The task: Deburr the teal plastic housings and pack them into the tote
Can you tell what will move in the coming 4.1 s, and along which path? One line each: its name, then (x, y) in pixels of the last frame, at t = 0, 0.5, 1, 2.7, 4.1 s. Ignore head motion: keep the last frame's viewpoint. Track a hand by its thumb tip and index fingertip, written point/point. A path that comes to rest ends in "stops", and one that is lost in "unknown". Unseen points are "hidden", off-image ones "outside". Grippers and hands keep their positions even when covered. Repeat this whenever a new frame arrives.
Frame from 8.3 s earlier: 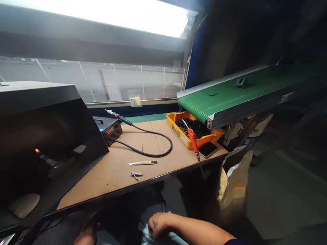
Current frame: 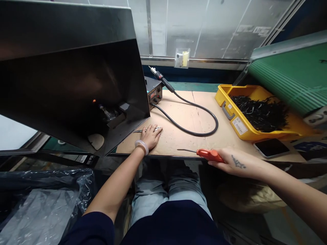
orange air blow gun: (209, 155) hidden hidden hidden (257, 122)
silver utility knife: (148, 130) (149, 130) (157, 135) (163, 137) (163, 137)
left hand: (158, 134)/(162, 128) (158, 134)/(162, 128) (163, 143)/(166, 134) (156, 134)/(159, 131) (160, 134)/(159, 135)

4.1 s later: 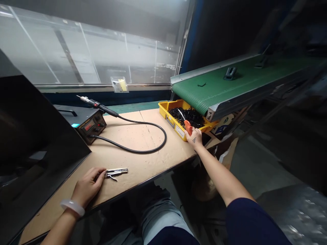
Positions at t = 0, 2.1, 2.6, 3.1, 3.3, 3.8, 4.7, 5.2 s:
black and teal plastic housing: hidden hidden (143, 173) (98, 227) (88, 244) outside outside outside
left hand: (105, 171)/(106, 172) (103, 174)/(112, 173) outside/(116, 228) unknown

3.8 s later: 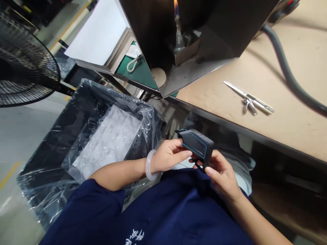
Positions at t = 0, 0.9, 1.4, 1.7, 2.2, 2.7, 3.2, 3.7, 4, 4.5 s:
black and teal plastic housing: (197, 145) (198, 145) (205, 151) (206, 153) (205, 153) (199, 143) (198, 147) stops
left hand: (196, 154)/(197, 154) (195, 154)/(197, 154) (203, 163)/(198, 167) (197, 163)/(195, 169) (200, 163)/(193, 169) (203, 155)/(196, 159) (198, 153)/(199, 154) (200, 154)/(200, 155) (198, 157)/(199, 157) (196, 158)/(195, 157)
right hand: (205, 167)/(202, 159) (203, 166)/(203, 160) (201, 158)/(203, 147) (203, 160)/(206, 146) (202, 160)/(203, 149) (201, 161)/(211, 145) (199, 158)/(202, 140) (199, 161)/(201, 141) (199, 159)/(203, 142) (198, 158)/(202, 141)

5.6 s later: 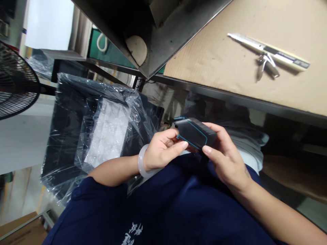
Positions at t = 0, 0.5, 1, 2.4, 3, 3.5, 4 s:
left hand: (193, 145)/(193, 143) (189, 142)/(191, 140) (192, 142)/(192, 133) (183, 141)/(186, 140) (187, 139)/(183, 142) (180, 130)/(181, 142) (179, 137)/(182, 144)
right hand: (199, 144)/(200, 126) (200, 144)/(200, 126) (193, 146)/(205, 121) (189, 150)/(196, 127) (189, 150)/(198, 127) (189, 151)/(198, 127) (192, 151)/(198, 128)

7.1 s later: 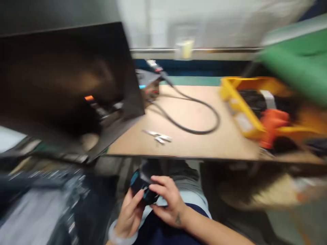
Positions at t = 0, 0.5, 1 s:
black and teal plastic housing: (144, 186) (214, 194) hidden
left hand: (144, 190)/(145, 181) (200, 194)/(195, 175) (229, 169)/(215, 160)
right hand: (152, 202)/(150, 186) (210, 213)/(224, 190) unknown

